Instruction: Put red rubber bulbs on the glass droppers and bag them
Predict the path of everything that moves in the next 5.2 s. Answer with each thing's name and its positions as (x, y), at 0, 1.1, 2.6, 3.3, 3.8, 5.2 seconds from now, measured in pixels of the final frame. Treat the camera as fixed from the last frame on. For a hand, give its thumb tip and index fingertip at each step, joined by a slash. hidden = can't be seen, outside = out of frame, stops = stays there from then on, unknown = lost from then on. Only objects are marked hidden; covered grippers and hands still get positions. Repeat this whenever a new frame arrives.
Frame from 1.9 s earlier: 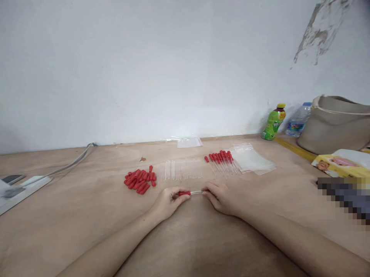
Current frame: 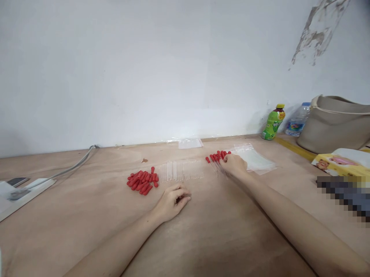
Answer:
pile of red rubber bulbs: (143, 181) (143, 181) (162, 177) (159, 174) (161, 177) (161, 177)
red rubber bulb: hidden hidden hidden hidden (185, 177) (188, 194)
glass dropper tube: hidden hidden (215, 177) (215, 180) (215, 179) (200, 194)
left hand: (188, 197)/(193, 197) (189, 197)/(193, 197) (160, 162)/(163, 163) (180, 178)/(178, 177) (183, 179)/(187, 177) (191, 195)/(196, 196)
right hand: (223, 161)/(225, 168) (201, 165)/(203, 165) (217, 182)/(218, 184) (218, 182)/(218, 183) (220, 180)/(218, 182) (207, 195)/(204, 199)

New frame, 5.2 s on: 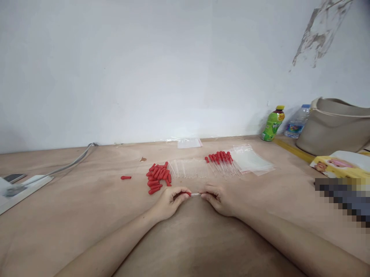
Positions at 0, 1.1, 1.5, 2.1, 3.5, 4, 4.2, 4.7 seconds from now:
red rubber bulb: (186, 194) (186, 195) (186, 199) (191, 184) hidden hidden hidden hidden
red rubber bulb: (155, 190) (155, 190) (155, 190) (155, 190) (155, 190) (159, 189) (178, 187) (189, 191)
glass dropper tube: hidden hidden hidden hidden hidden (207, 162) (208, 170) (201, 192)
left hand: (189, 194)/(193, 196) (191, 197)/(192, 198) (192, 200)/(193, 199) (185, 195)/(186, 182) (157, 184)/(153, 185) (159, 191)/(154, 198) (180, 190)/(179, 194) (193, 194)/(194, 195)
right hand: (204, 195)/(201, 199) (207, 194)/(204, 198) (204, 197)/(204, 201) (209, 189)/(208, 194) (209, 167)/(211, 167) (208, 165)/(211, 171) (210, 172)/(209, 175) (209, 198)/(201, 195)

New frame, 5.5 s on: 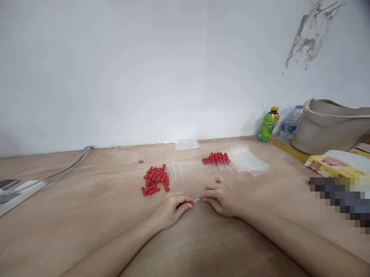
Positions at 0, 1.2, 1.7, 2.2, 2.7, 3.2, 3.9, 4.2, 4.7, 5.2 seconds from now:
red rubber bulb: (189, 202) (185, 199) (183, 197) (211, 158) hidden hidden hidden hidden hidden hidden
red rubber bulb: hidden hidden hidden hidden hidden hidden hidden (184, 189) (185, 194) (185, 199)
glass dropper tube: hidden hidden hidden hidden hidden (202, 163) (202, 182) (199, 189) (196, 195) (197, 196)
left hand: (192, 203)/(195, 207) (190, 202)/(191, 199) (187, 200)/(190, 194) (186, 199)/(188, 197) (185, 199)/(188, 198) (177, 194)/(179, 194) (161, 188)/(163, 193) (184, 192)/(187, 189) (187, 195)/(188, 197) (190, 200)/(191, 199)
right hand: (206, 198)/(201, 201) (204, 198)/(203, 204) (202, 200)/(205, 206) (209, 161)/(212, 168) (205, 168)/(208, 170) (206, 164)/(208, 167) (213, 187)/(204, 183) (207, 191)/(202, 190) (203, 197)/(200, 199) (205, 195)/(201, 198)

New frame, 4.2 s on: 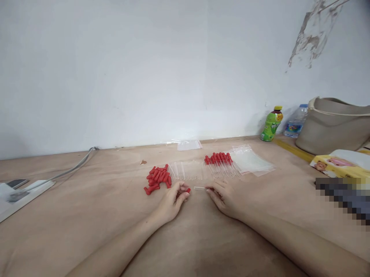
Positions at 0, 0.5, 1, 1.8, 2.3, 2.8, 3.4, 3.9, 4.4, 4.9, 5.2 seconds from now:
red rubber bulb: (187, 189) (187, 194) (188, 198) (187, 200) (186, 200) (204, 160) (211, 159) hidden hidden hidden hidden
glass dropper tube: (201, 189) (198, 195) (200, 196) (200, 198) (198, 198) (214, 165) hidden hidden hidden hidden hidden
red rubber bulb: hidden hidden hidden hidden hidden hidden hidden hidden hidden (156, 186) (174, 187)
glass dropper tube: hidden hidden hidden hidden hidden hidden hidden hidden (206, 168) (208, 179) (204, 185)
left hand: (187, 191)/(189, 189) (190, 195)/(191, 197) (193, 199)/(194, 199) (193, 202)/(194, 200) (192, 202)/(193, 200) (189, 198)/(191, 188) (191, 203)/(196, 204) (191, 206)/(193, 207) (160, 186)/(160, 188) (154, 187)/(154, 186) (174, 187)/(175, 187)
right hand: (210, 191)/(205, 190) (206, 196)/(203, 199) (208, 195)/(203, 198) (206, 198)/(204, 203) (202, 197)/(206, 207) (214, 165)/(216, 174) (212, 162)/(216, 167) (207, 168)/(209, 171) (209, 171)/(207, 172) (217, 183)/(210, 180) (213, 188)/(210, 188)

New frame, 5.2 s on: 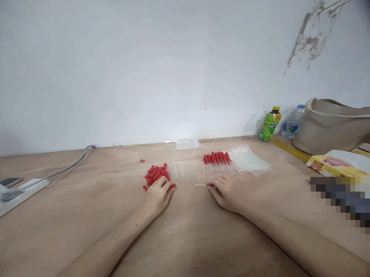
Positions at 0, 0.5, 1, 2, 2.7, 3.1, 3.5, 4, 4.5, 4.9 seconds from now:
red rubber bulb: (172, 186) (185, 192) (185, 194) (185, 197) (184, 200) (190, 191) (213, 155) hidden hidden hidden
glass dropper tube: (202, 185) (199, 188) (196, 194) (197, 195) (196, 200) (201, 197) hidden hidden hidden hidden
red rubber bulb: hidden (160, 188) (160, 188) (160, 188) (160, 188) (160, 188) (160, 188) (160, 188) (166, 186) (170, 185)
left hand: (172, 186)/(173, 186) (188, 194)/(190, 192) (188, 195)/(189, 198) (189, 199)/(190, 198) (190, 202)/(191, 202) (186, 197)/(188, 183) (187, 199)/(190, 199) (186, 198)/(188, 198) unknown
right hand: (212, 187)/(208, 188) (207, 191)/(204, 191) (204, 197)/(202, 199) (204, 195)/(203, 199) (200, 198)/(202, 206) (203, 199)/(207, 209) (214, 159)/(215, 165) (206, 165)/(210, 168) (205, 169)/(207, 172) (208, 174)/(208, 178)

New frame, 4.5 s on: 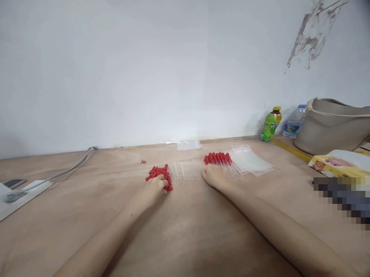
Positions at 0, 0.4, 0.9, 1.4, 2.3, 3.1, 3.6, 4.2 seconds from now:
red rubber bulb: (167, 187) (172, 185) (185, 188) (187, 190) (187, 195) (187, 199) (191, 195) (210, 156)
glass dropper tube: hidden (206, 174) (200, 189) (199, 192) (199, 194) (199, 198) (203, 197) hidden
right hand: (206, 170)/(208, 173) (209, 175)/(210, 178) (209, 192)/(203, 192) (206, 195)/(200, 195) (209, 196)/(205, 197) (203, 197)/(204, 203) (207, 194)/(208, 199) (210, 160)/(213, 168)

